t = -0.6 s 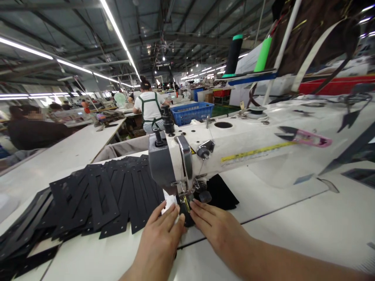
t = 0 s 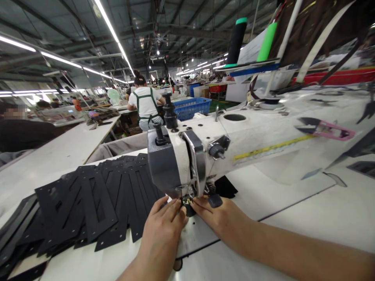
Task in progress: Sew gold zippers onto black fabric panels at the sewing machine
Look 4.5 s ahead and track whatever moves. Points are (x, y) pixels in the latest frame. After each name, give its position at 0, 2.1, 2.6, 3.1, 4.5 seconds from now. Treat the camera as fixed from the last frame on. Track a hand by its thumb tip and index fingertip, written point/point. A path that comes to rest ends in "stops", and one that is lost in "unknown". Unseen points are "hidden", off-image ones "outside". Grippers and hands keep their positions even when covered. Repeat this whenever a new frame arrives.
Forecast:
black fabric panel with gold zipper: (208, 194) (258, 241) (232, 225) (240, 241) (228, 228)
left hand: (186, 215)/(189, 212) (179, 237)/(189, 252) (259, 272)/(265, 255) (190, 234)/(194, 226) (186, 212)/(189, 213)

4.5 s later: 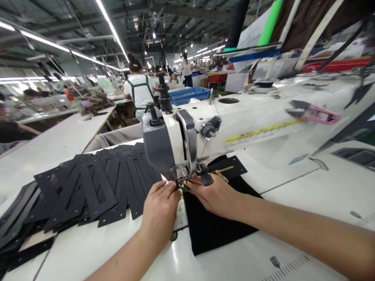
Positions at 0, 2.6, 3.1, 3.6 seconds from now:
right hand: (193, 188)/(189, 193) (112, 214)/(124, 182) unknown

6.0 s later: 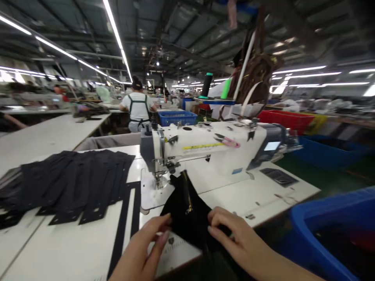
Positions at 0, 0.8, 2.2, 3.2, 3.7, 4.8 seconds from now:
black fabric panel with gold zipper: (189, 212) (230, 212) (247, 209) (192, 212) (190, 218) (192, 216)
black slotted zipper frame strip: (129, 222) (129, 222) (129, 222) (129, 206) (135, 238) (168, 218)
left hand: (164, 240)/(167, 222) (225, 199)/(215, 199) (200, 183)/(198, 193) (165, 255)/(160, 191) outside/(141, 250) (153, 221)/(165, 207)
right hand: (212, 227)/(220, 239) (220, 178)/(214, 190) (254, 160)/(254, 170) (171, 227)/(164, 202) (174, 216)/(166, 200) (178, 216)/(165, 202)

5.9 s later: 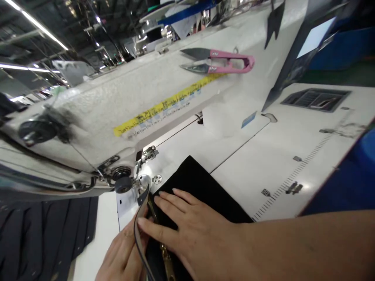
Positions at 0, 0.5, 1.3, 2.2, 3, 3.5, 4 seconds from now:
black fabric panel with gold zipper: (193, 211) (192, 213) (194, 210) (180, 199) (172, 193) stops
black slotted zipper frame strip: (151, 246) (157, 249) (161, 247) (133, 244) (122, 232) (122, 230) (128, 227)
right hand: (171, 264)/(141, 222) (162, 245)/(152, 207) (160, 234)/(148, 212) (160, 224)/(137, 210) (160, 216)/(134, 205) (162, 213)/(135, 203) (162, 212)/(136, 203)

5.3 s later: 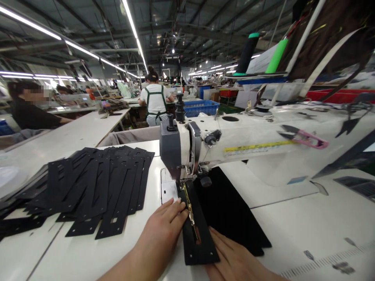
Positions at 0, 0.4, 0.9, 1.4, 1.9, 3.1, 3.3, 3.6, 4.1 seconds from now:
black fabric panel with gold zipper: (223, 215) (222, 211) (218, 198) (212, 203) (215, 206) (214, 188) (213, 185) (212, 180) (207, 179)
black slotted zipper frame strip: (193, 219) (193, 217) (191, 204) (190, 211) (194, 213) (189, 194) (188, 191) (187, 187) (185, 187)
left hand: (182, 219)/(192, 213) (185, 216)/(191, 210) (182, 204)/(190, 199) (178, 217)/(187, 205) (185, 214)/(193, 207) (182, 205)/(188, 203) (182, 203)/(189, 202) (181, 197)/(185, 196) (181, 193)/(185, 194)
right hand: (211, 259)/(191, 251) (206, 250)/(189, 244) (201, 230)/(191, 228) (193, 196)/(189, 201) (193, 184)/(193, 191) (198, 206)/(185, 207) (196, 200)/(186, 205) (194, 190)/(185, 199) (194, 189)/(187, 193)

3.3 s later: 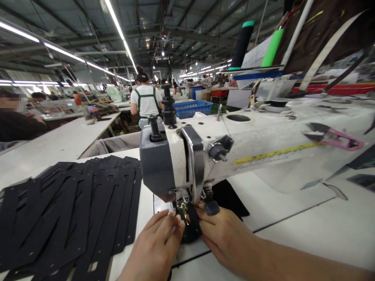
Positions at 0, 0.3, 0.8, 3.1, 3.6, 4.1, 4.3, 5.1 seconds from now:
black fabric panel with gold zipper: (218, 203) (216, 196) (210, 195) (232, 229) (226, 238) (236, 252) (229, 248) (236, 246)
black slotted zipper frame strip: (187, 214) (185, 207) (183, 207) (229, 242) (219, 211) (221, 210) (222, 205) (221, 196)
left hand: (180, 235)/(189, 229) (178, 223)/(183, 218) (178, 218)/(184, 216) outside outside/(267, 273) (183, 239)/(190, 230) (176, 219)/(182, 218) (178, 224)/(185, 220)
right hand: (199, 228)/(186, 234) (196, 213)/(185, 225) (195, 208)/(186, 213) unknown

